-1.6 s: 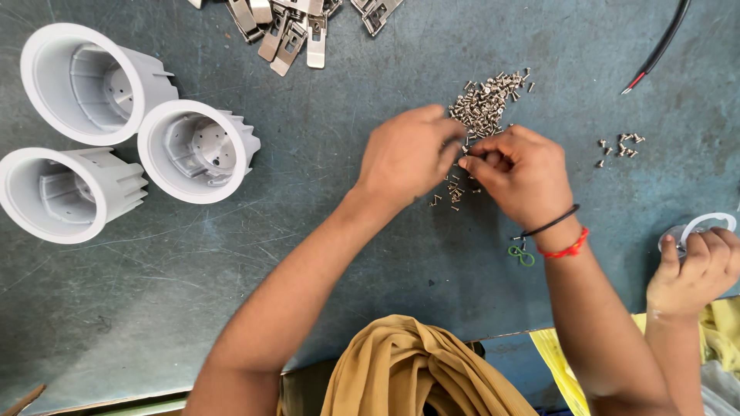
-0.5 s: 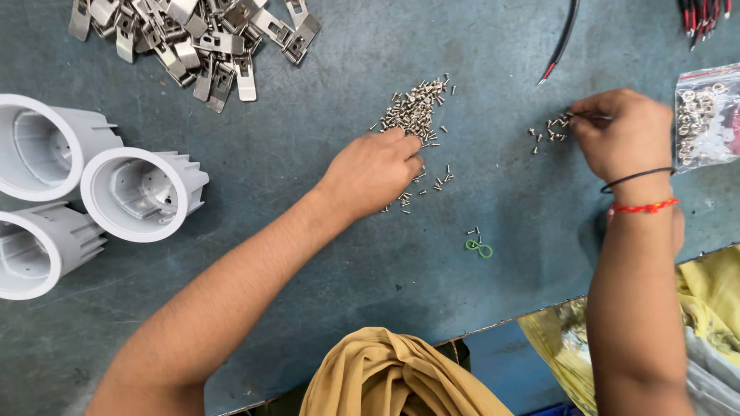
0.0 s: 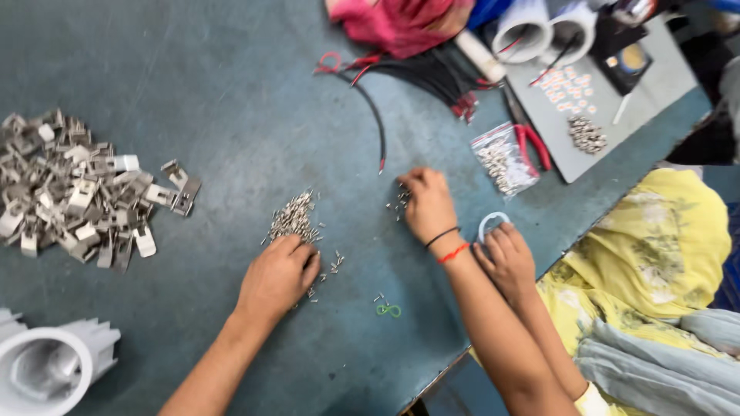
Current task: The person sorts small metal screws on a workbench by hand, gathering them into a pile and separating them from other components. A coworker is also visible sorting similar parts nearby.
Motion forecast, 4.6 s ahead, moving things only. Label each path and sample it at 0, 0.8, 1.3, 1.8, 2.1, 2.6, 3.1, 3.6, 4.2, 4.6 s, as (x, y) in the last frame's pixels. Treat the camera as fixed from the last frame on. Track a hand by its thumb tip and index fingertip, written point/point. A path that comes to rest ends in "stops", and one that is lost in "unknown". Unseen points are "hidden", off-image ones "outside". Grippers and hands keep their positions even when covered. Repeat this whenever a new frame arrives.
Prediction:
pile of small silver screws: (294, 220) (294, 220) (294, 220) (294, 220) (294, 220) (294, 220) (294, 220) (294, 220) (294, 220) (275, 225)
left hand: (320, 257)/(313, 253) (235, 252)/(230, 246) (237, 269)/(229, 262) (250, 275)/(242, 274) (240, 279)/(239, 276) (255, 270)/(248, 263) (254, 264)/(245, 256) (240, 260)/(237, 263) (255, 255)/(251, 255) (258, 253)/(255, 253)
right hand: (418, 196)/(402, 178) (293, 281)/(290, 273) (284, 293)/(284, 285) (295, 260)/(293, 254) (271, 267)/(275, 259) (308, 249)/(298, 244) (285, 260)/(283, 253) (289, 265)/(296, 250) (306, 248)/(306, 243) (291, 228)/(293, 218)

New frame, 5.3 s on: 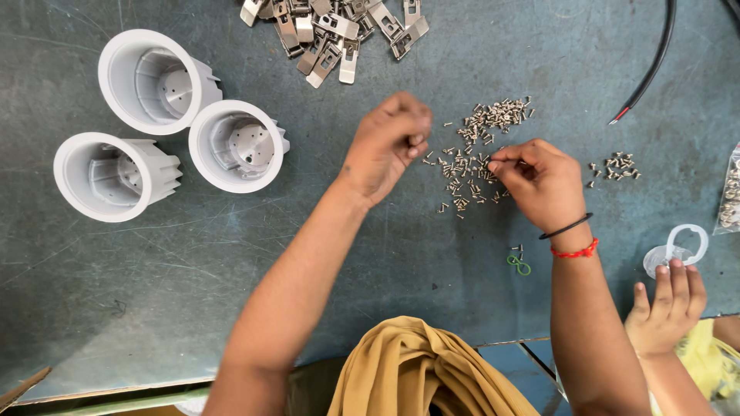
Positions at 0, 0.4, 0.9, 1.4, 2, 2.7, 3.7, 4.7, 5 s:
left hand: (424, 121)/(414, 124) (440, 162)/(439, 146) (437, 166)/(432, 166) (424, 128)/(428, 125) (458, 133)/(452, 132) (460, 136)/(452, 135) (444, 135)/(437, 133) (435, 125)/(433, 126) (436, 126)/(434, 120)
right hand: (495, 166)/(499, 158) (490, 165)/(495, 154) (491, 164)/(489, 158) (461, 165)/(467, 155) (478, 150)/(484, 140) (476, 158)/(487, 141) (490, 154)/(494, 145) (497, 141)/(505, 130) (496, 144)/(508, 141)

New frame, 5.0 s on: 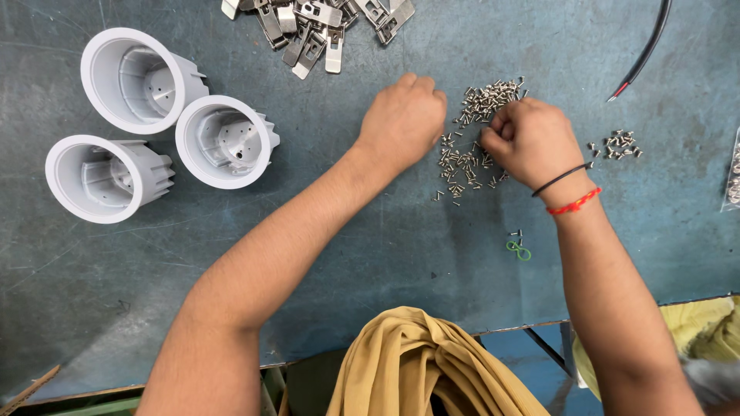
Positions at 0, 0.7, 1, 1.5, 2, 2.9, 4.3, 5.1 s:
handful of small silver screws: hidden hidden (370, 136) (381, 157) (382, 157) hidden hidden hidden
left hand: (431, 118)/(428, 112) (377, 71)/(387, 92) (345, 91)/(373, 95) (351, 115)/(388, 119) (355, 116)/(388, 120) (454, 223)/(447, 201) (471, 122)/(471, 104) (462, 121)/(467, 113)
right hand: (492, 134)/(503, 130) (448, 126)/(454, 115) (451, 129)/(464, 116) (456, 131)/(469, 118) (452, 124)/(462, 116) (602, 150)/(596, 142) (507, 105)/(510, 105) (491, 113)/(496, 105)

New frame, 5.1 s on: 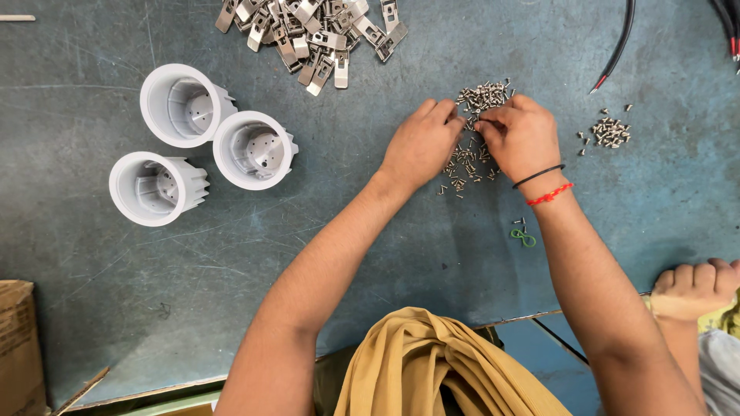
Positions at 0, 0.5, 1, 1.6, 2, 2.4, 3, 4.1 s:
left hand: (454, 133)/(457, 125) (463, 136)/(455, 133) (449, 130)/(442, 118) (426, 162)/(424, 152) (436, 185)/(438, 174) (437, 186)/(432, 175) (445, 184)/(437, 179) (421, 189)/(419, 183)
right hand: (480, 124)/(484, 116) (483, 129)/(486, 126) (567, 122)/(562, 114) (555, 130)/(556, 129) (467, 164)/(471, 158) (471, 155)/(471, 148) (474, 158)/(480, 154) (455, 181)/(460, 173)

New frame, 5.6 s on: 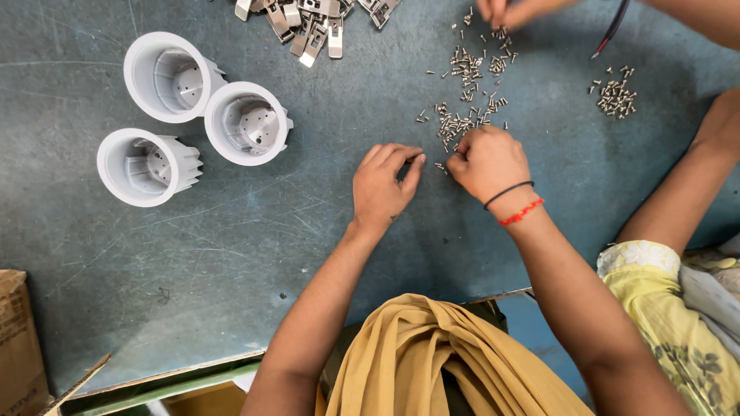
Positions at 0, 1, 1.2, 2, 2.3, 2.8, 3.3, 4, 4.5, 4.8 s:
left hand: (422, 157)/(418, 151) (473, 93)/(472, 89) (472, 94)/(470, 92) (435, 48)/(434, 48) (454, 56)/(450, 51) (445, 68)/(438, 63) (435, 64)/(434, 63) (475, 97)/(482, 95) (438, 83)/(438, 69) (451, 74)/(450, 65)
right hand: (458, 153)/(465, 151) (567, 99)/(572, 95) (513, 66)/(510, 54) (505, 74)/(507, 71) (463, 70)/(470, 61) (493, 52)/(490, 43) (481, 48)/(489, 42) (477, 90)/(454, 94) outside/(702, 80) (692, 128)/(692, 121)

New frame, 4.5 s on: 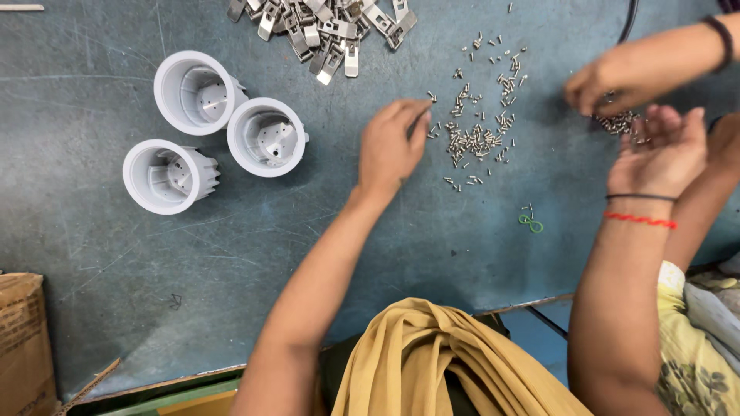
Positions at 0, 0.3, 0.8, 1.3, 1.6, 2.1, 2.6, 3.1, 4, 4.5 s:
handful of small silver screws: hidden hidden hidden hidden hidden (368, 120) (468, 158) (568, 196) hidden hidden
left hand: (428, 114)/(427, 102) (439, 106)/(439, 99) (427, 115)/(429, 110) (426, 118)/(431, 105) (429, 125)/(436, 107) (366, 93)/(381, 93) (360, 160)/(373, 153) (451, 195)/(454, 186) (430, 101)/(423, 106) (435, 83)/(425, 90)
right hand: (703, 110)/(664, 114) (659, 155)/(658, 150) (465, 91)/(457, 83) (462, 111)/(469, 108) (475, 83)/(476, 79) (441, 98)/(448, 95) (421, 155)/(423, 150) (608, 181)/(581, 182) (668, 159)/(632, 145) (499, 168)/(500, 153)

